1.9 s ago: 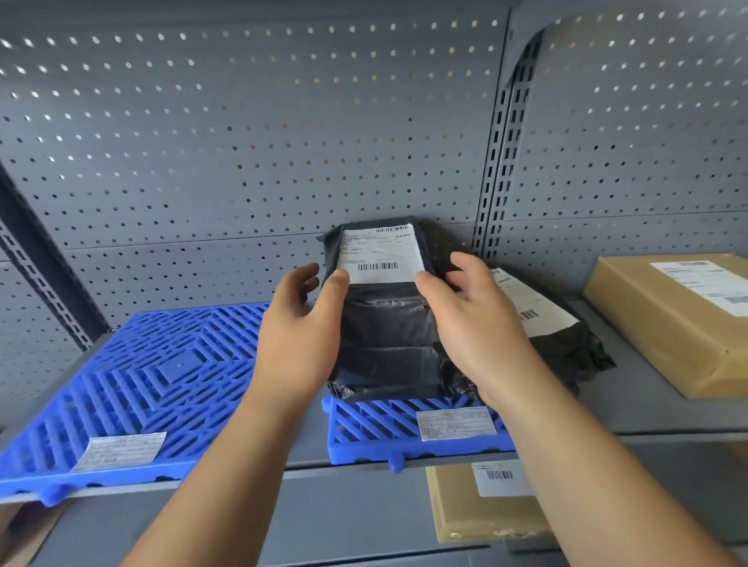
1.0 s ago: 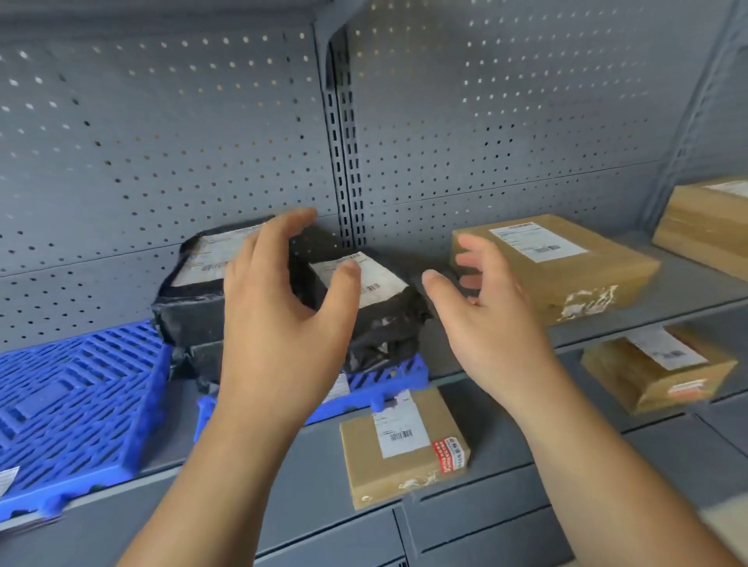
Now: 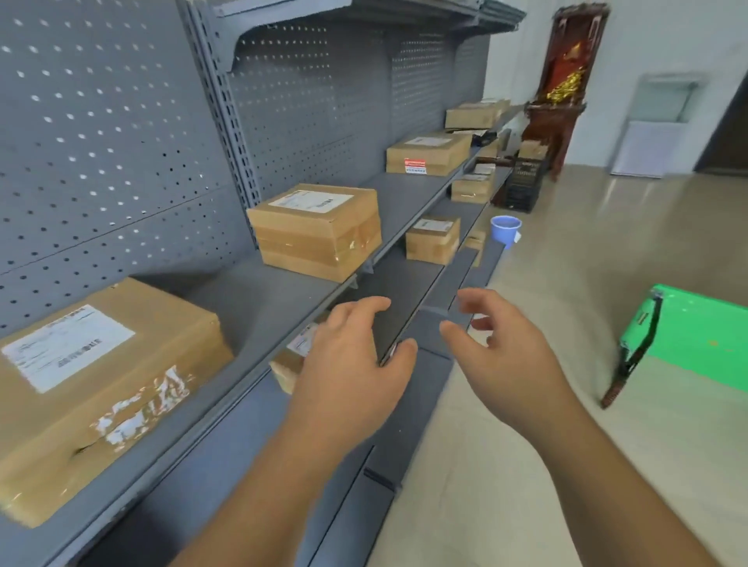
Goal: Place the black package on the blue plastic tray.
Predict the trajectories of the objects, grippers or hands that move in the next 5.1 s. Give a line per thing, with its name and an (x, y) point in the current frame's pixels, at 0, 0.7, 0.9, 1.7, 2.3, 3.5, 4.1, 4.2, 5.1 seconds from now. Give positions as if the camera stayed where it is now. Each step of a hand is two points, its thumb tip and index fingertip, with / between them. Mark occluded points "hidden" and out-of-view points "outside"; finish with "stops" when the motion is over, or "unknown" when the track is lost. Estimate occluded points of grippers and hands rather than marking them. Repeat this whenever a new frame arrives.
left hand: (410, 334)/(392, 292) (515, 242)/(508, 220) (551, 226)/(544, 205) (548, 175)/(540, 166) (563, 150)/(556, 148) (496, 118)/(486, 114) (469, 130)/(455, 128) (469, 131)/(455, 130) (472, 114)/(464, 109)
right hand: (446, 318)/(454, 289) (550, 258)/(563, 244) (583, 240)/(596, 227) (576, 173)/(591, 169) (578, 148)/(589, 146) (502, 121)/(502, 121) (472, 123)/(467, 125) (473, 125)/(466, 127) (475, 117)/(471, 115)

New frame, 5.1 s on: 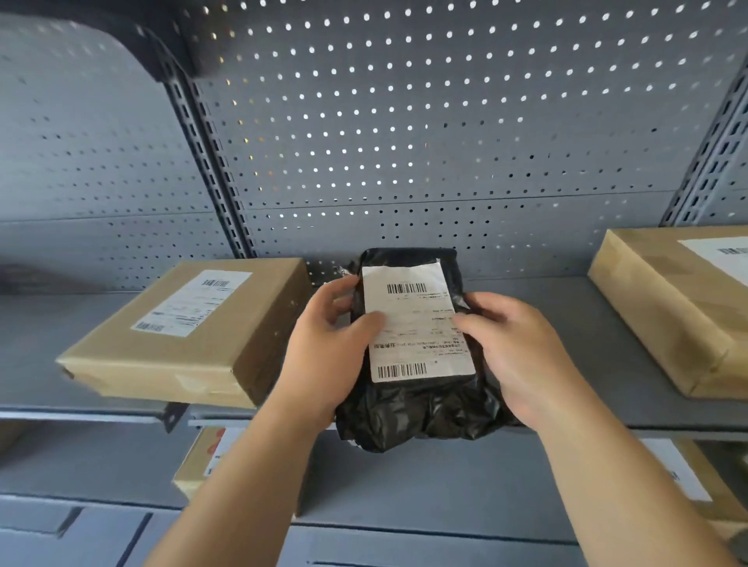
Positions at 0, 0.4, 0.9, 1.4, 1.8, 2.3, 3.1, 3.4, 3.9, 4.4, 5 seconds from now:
black plastic package with white label: (416, 348) (284, 335) outside outside outside outside outside outside outside outside outside
left hand: (376, 310)/(361, 275) (222, 307)/(204, 274) outside outside outside outside outside outside outside outside outside
right hand: (454, 319)/(439, 304) (314, 291)/(303, 274) outside outside outside outside outside outside outside outside outside

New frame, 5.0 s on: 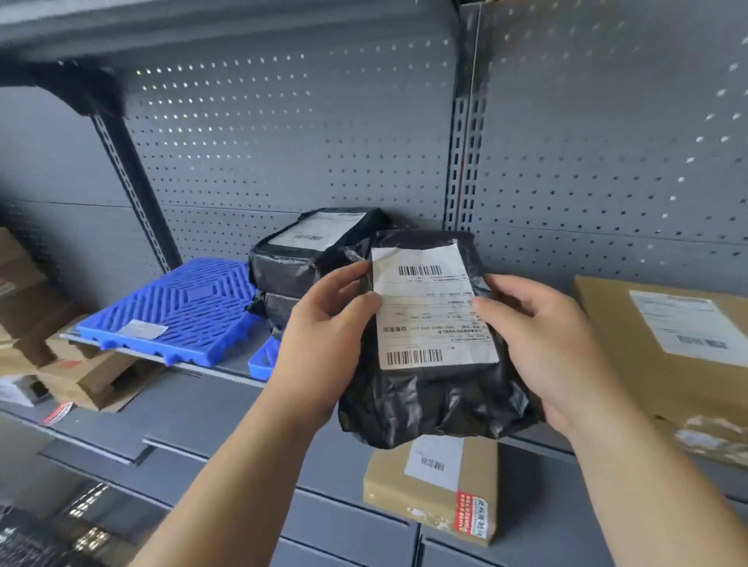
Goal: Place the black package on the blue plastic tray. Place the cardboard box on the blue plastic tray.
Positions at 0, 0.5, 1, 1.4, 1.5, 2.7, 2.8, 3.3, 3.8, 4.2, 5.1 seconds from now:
black plastic package with white label: (430, 337) (425, 283) (419, 276) (426, 275) (428, 277) (399, 300) (399, 300) hidden hidden hidden hidden
left hand: (375, 299)/(377, 266) (393, 256)/(413, 239) (406, 224)/(412, 203) (416, 239)/(416, 208) (419, 244)/(418, 211) (608, 492)/(649, 432) (682, 560)/(731, 493) unknown
right hand: (469, 296)/(462, 277) (463, 256)/(469, 244) (459, 236)/(465, 235) (473, 243)/(475, 235) (476, 247)/(478, 239) outside outside unknown

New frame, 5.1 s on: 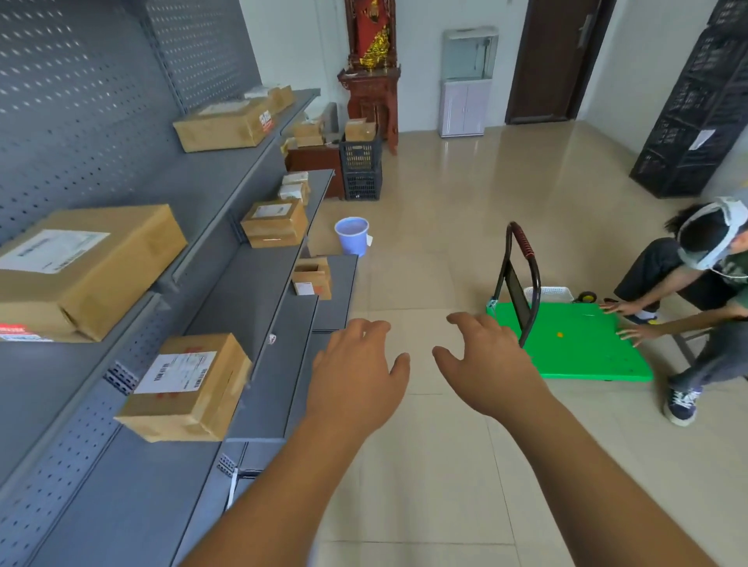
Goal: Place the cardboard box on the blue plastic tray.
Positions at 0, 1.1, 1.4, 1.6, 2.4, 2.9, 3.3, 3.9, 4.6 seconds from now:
left hand: (404, 349)/(387, 320) (376, 191)/(369, 191) (378, 163)/(370, 163) (369, 156)/(362, 158) (338, 138)/(332, 140) (327, 139)/(320, 143) (317, 151)/(308, 155) (312, 160)/(304, 165) (304, 176)/(288, 180)
right hand: (438, 346)/(450, 315) (393, 195)/(399, 193) (390, 166)/(394, 165) (383, 158)/(386, 158) (349, 135)/(350, 135) (334, 136)/(332, 138) (324, 144)/(321, 146) (317, 158)/(310, 157) (305, 178)/(294, 171)

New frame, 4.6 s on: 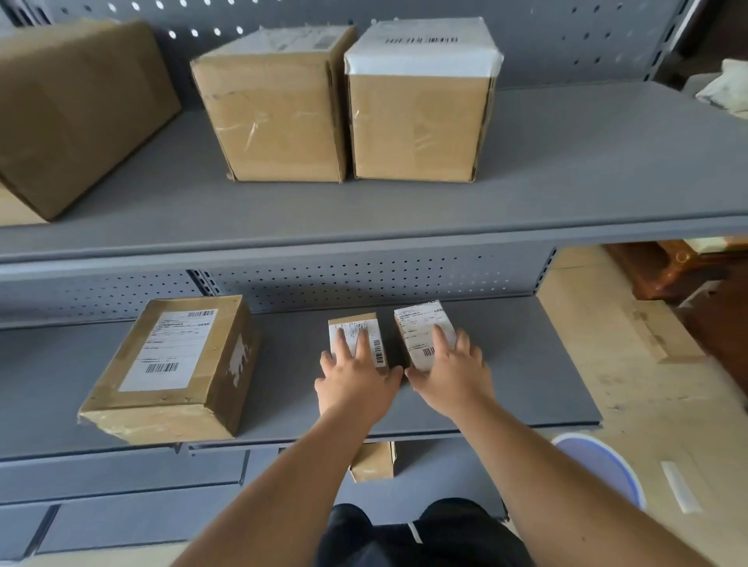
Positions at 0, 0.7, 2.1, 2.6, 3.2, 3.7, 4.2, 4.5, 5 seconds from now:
small narrow cardboard box with label: (358, 344) (334, 353) outside outside hidden hidden hidden hidden hidden
small cardboard box with white-covered top: (427, 334) (420, 342) outside outside outside outside hidden outside hidden
left hand: (398, 364)/(361, 328) (367, 379)/(336, 338) outside unknown
right hand: (407, 367)/(438, 325) (409, 375)/(428, 327) outside outside unknown

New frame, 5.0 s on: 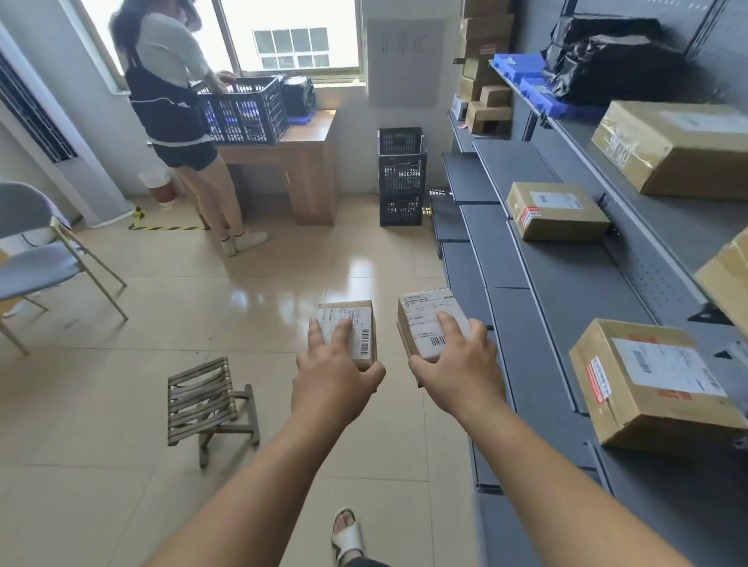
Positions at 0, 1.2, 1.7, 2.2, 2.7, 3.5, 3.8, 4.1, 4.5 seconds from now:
small narrow cardboard box with label: (346, 332) (374, 125) (372, 101) (382, 80) (406, 53) (458, 18) (494, 12) (521, 13) (538, 27)
small cardboard box with white-covered top: (432, 325) (419, 126) (405, 100) (411, 82) (434, 55) (480, 21) (511, 15) (538, 16) (548, 28)
left hand: (376, 364)/(344, 316) (388, 138)/(375, 120) (383, 111)/(374, 97) (390, 90)/(384, 78) (415, 61)/(408, 50) (462, 25)/(463, 14) (493, 23)/(500, 8) (517, 25)/(528, 8) (531, 36)/(547, 24)
right hand: (417, 354)/(442, 309) (410, 135)/(426, 120) (398, 108)/(411, 95) (403, 88)/(417, 79) (427, 61)/(439, 51) (469, 29)/(489, 16) (499, 24)/(521, 10) (525, 25)/(549, 11) (535, 34)/(560, 24)

